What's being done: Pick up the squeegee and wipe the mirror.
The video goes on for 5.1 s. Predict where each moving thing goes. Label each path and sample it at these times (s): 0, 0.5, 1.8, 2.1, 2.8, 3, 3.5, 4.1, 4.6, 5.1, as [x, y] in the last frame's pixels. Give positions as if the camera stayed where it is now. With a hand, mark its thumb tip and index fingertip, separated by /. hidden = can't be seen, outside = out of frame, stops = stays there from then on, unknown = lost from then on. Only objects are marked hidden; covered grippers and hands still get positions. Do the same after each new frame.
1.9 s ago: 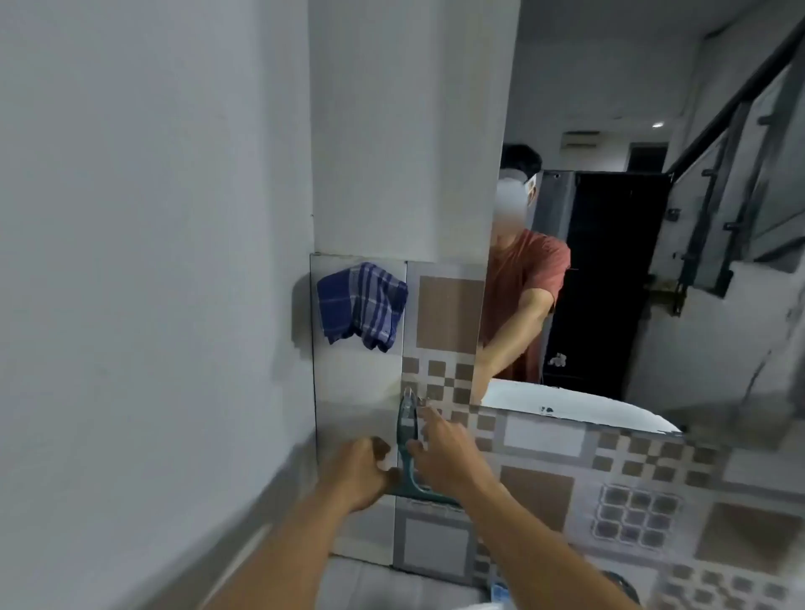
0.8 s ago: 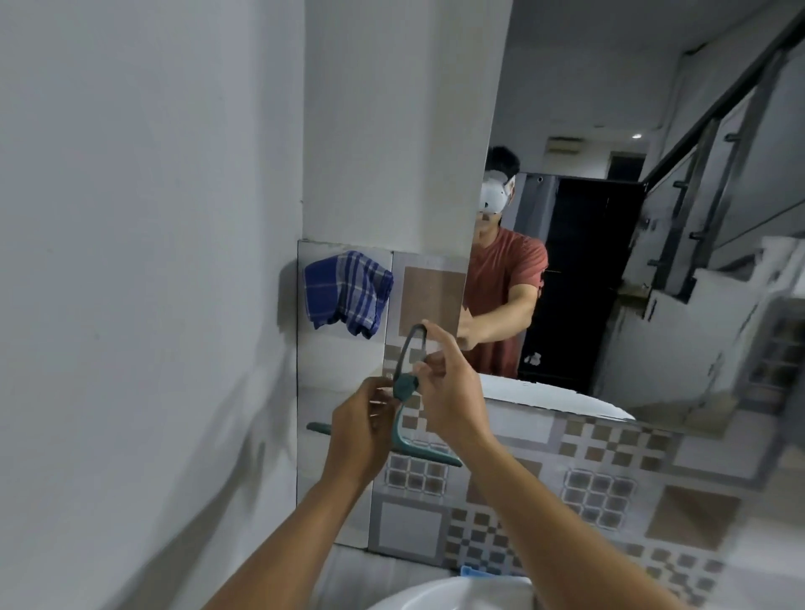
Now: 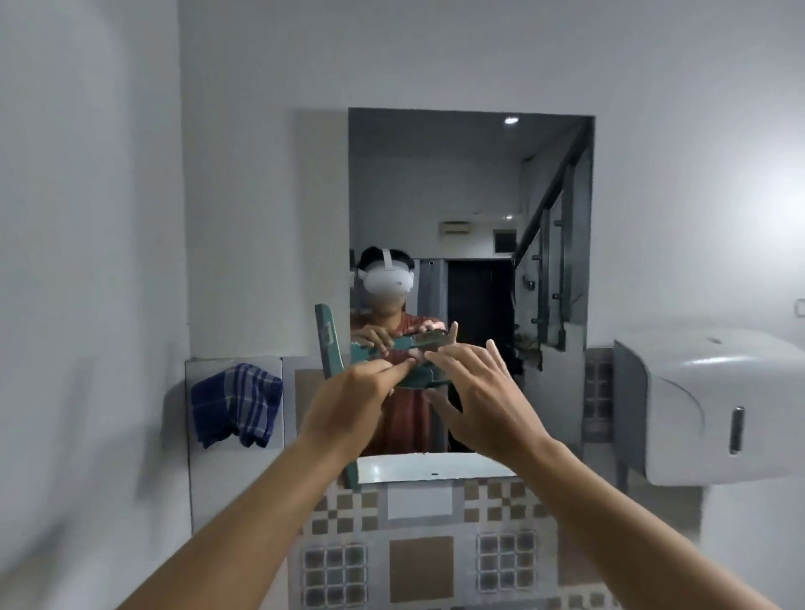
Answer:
teal squeegee: [384, 377] [394, 241] [524, 174] [536, 191] [559, 210] [550, 230] [460, 244] [440, 264] [481, 270] [547, 273]
left hand: [388, 386]/[411, 356] [396, 354]/[400, 340] [407, 348]/[409, 292] [407, 350]/[408, 296] [406, 348]/[409, 298] [407, 352]/[406, 303] [395, 384]/[395, 338] [398, 385]/[391, 337] [386, 281]/[391, 258] [385, 267]/[392, 227]
right hand: [430, 390]/[432, 355] [449, 262]/[431, 224] [572, 217]/[553, 175] [555, 243]/[560, 202] [558, 259]/[573, 228] [538, 273]/[555, 245] [435, 282]/[465, 254] [471, 307]/[457, 275] [533, 296]/[506, 265] [568, 335]/[561, 286]

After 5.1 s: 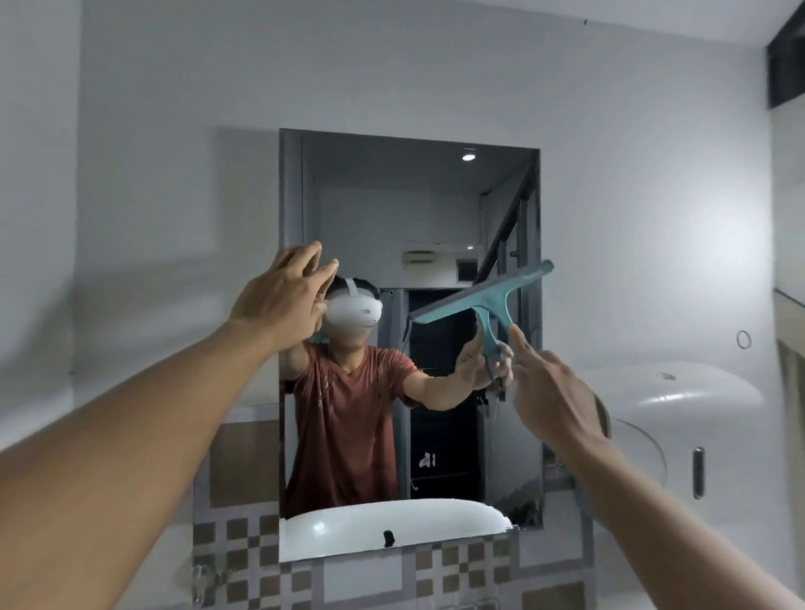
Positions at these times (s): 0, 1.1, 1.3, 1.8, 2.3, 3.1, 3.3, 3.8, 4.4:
teal squeegee: [498, 308] [384, 392] [371, 408] [425, 412] [481, 418] [499, 484] [493, 493] [460, 509] [373, 518]
left hand: [320, 303]/[328, 258] [304, 292]/[327, 260] [305, 293]/[327, 259] [343, 347]/[346, 298] [342, 356]/[347, 301] [333, 367]/[342, 315] stops
right hand: [522, 376]/[512, 323] [370, 456]/[386, 403] [381, 489]/[379, 430] [488, 449]/[453, 414] [530, 478]/[505, 423] [496, 546]/[510, 490] [475, 555]/[501, 497] [418, 523]/[467, 498] [321, 556]/[378, 517]

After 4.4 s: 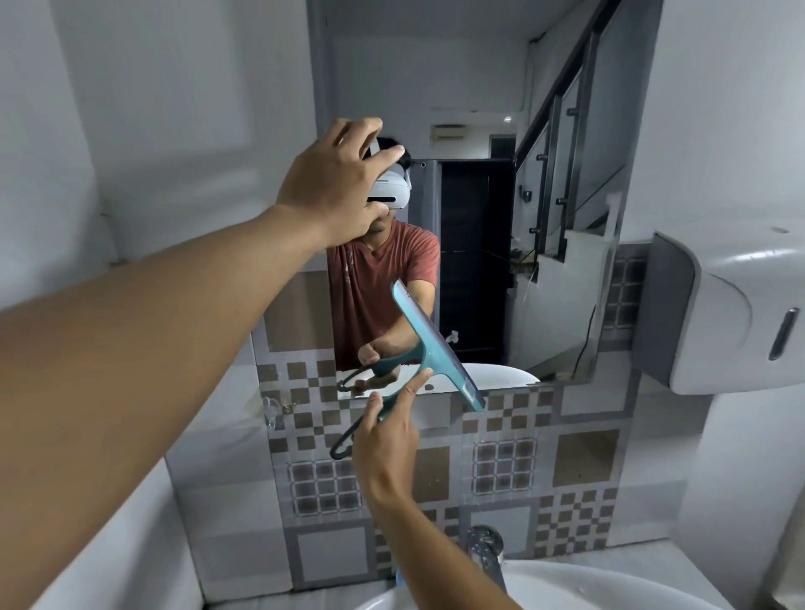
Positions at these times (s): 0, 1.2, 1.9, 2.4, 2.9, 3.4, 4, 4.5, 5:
teal squeegee: [428, 365] [406, 377] [408, 430] [416, 450] [465, 470] [430, 467] [268, 515] [216, 497] [238, 479]
left hand: [382, 206]/[390, 142] [387, 228]/[390, 169] [386, 243]/[388, 175] [386, 256]/[389, 195] [451, 438]/[473, 415] [436, 438]/[446, 426] [306, 449]/[312, 425] [246, 453]/[249, 388] [263, 447]/[257, 385]
right hand: [379, 394]/[432, 364] [399, 443]/[423, 388] [412, 500]/[425, 432] [414, 504]/[429, 437] [493, 489]/[491, 462] [495, 407]/[485, 390] [319, 405]/[324, 367] [271, 433]/[261, 372] [286, 426]/[268, 373]

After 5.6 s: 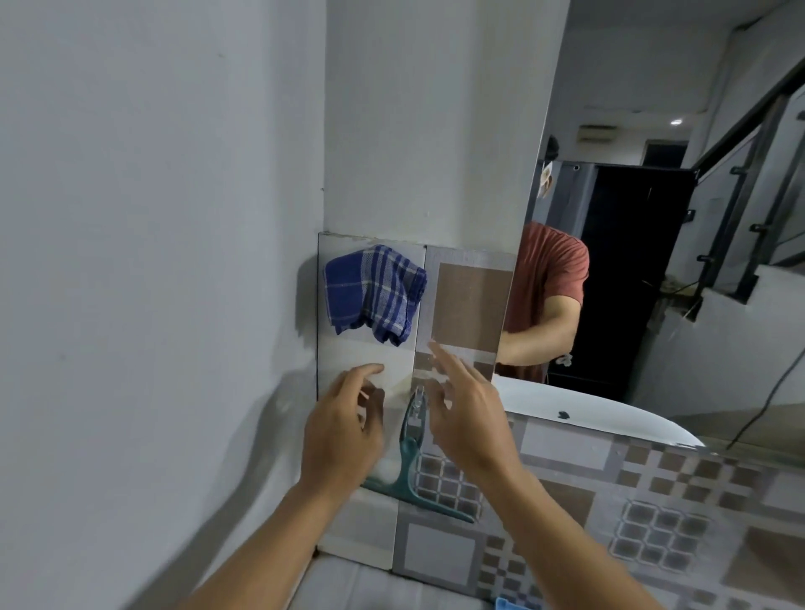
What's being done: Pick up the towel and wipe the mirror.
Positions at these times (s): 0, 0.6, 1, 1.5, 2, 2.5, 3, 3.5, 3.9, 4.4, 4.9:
blue plaid towel: [375, 293] [382, 289] [398, 274] [575, 272] [743, 204] [783, 11] outside outside outside outside outside
left hand: [377, 391]/[381, 365] [356, 268]/[367, 247] [376, 234]/[388, 216] [576, 202]/[592, 135] [662, 176]/[682, 147] outside outside [619, 241]/[618, 169] [629, 255]/[633, 170] [632, 259]/[636, 168] [633, 258]/[642, 163]
right hand: [432, 375]/[430, 334] [398, 272]/[406, 271] [421, 254]/[427, 250] [594, 233]/[578, 225] [747, 172]/[738, 151] outside outside outside outside outside outside

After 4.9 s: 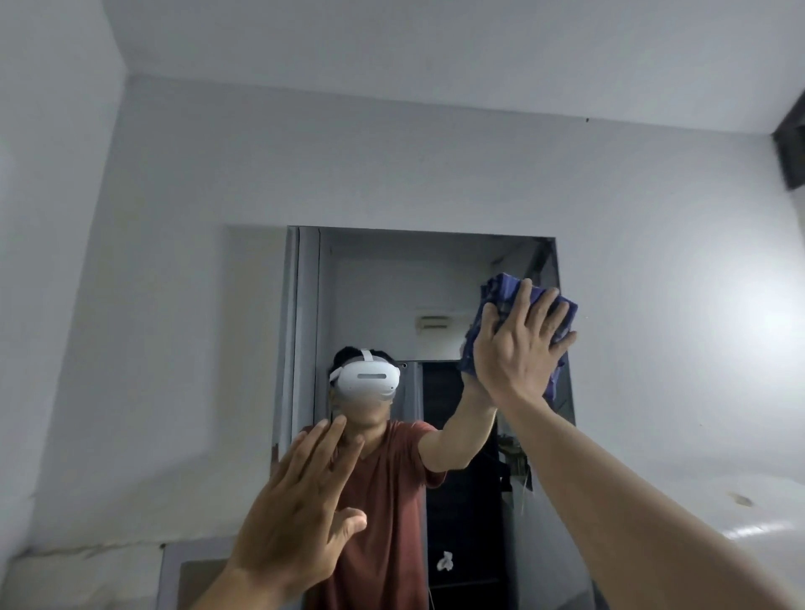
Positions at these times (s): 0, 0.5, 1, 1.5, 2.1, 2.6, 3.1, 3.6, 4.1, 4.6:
blue plaid towel: [518, 335] [362, 301] [360, 406] [511, 380] [453, 419] [374, 470] [514, 461] [516, 525] [334, 547] [462, 559]
left hand: [365, 523]/[355, 435] [368, 514]/[354, 435] [344, 599]/[334, 506] [343, 577]/[333, 504] outside/[316, 568] outside/[311, 564] outside/[319, 560] [346, 435]/[350, 376] [346, 435]/[351, 378] [339, 501]/[347, 443]
right hand: [494, 308]/[530, 284] [322, 306]/[332, 265] [323, 428]/[312, 385] [486, 370]/[501, 331] [412, 411]/[433, 371] [338, 508]/[319, 459] [482, 455]/[496, 406] [483, 511]/[513, 469] [297, 576]/[297, 516] [421, 581]/[433, 518]

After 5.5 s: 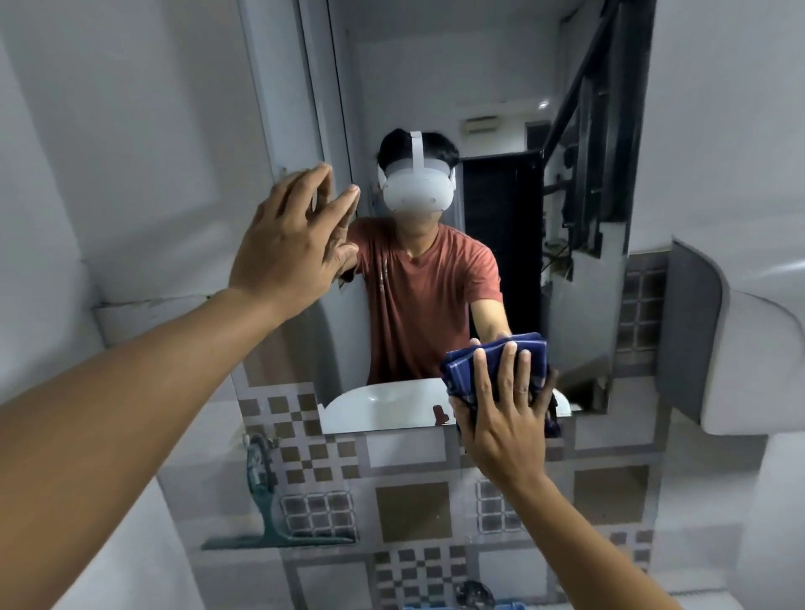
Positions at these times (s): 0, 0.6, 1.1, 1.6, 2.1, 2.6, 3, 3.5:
blue plaid towel: [499, 380] [376, 397] [307, 434] [189, 411] [146, 330] [162, 353] [157, 362] [162, 357]
left hand: [345, 244]/[342, 186] [333, 246]/[341, 190] [224, 328]/[253, 289] [162, 347]/[162, 352] [108, 273]/[105, 274] [120, 310]/[134, 311] [116, 332]/[134, 315] [126, 344]/[129, 304]
right hand: [456, 395]/[486, 347] [345, 418]/[331, 380] [301, 414]/[280, 383] [217, 344]/[212, 324] [178, 290]/[147, 259] [180, 323]/[173, 312] [150, 356]/[170, 337] [193, 337]/[148, 304]

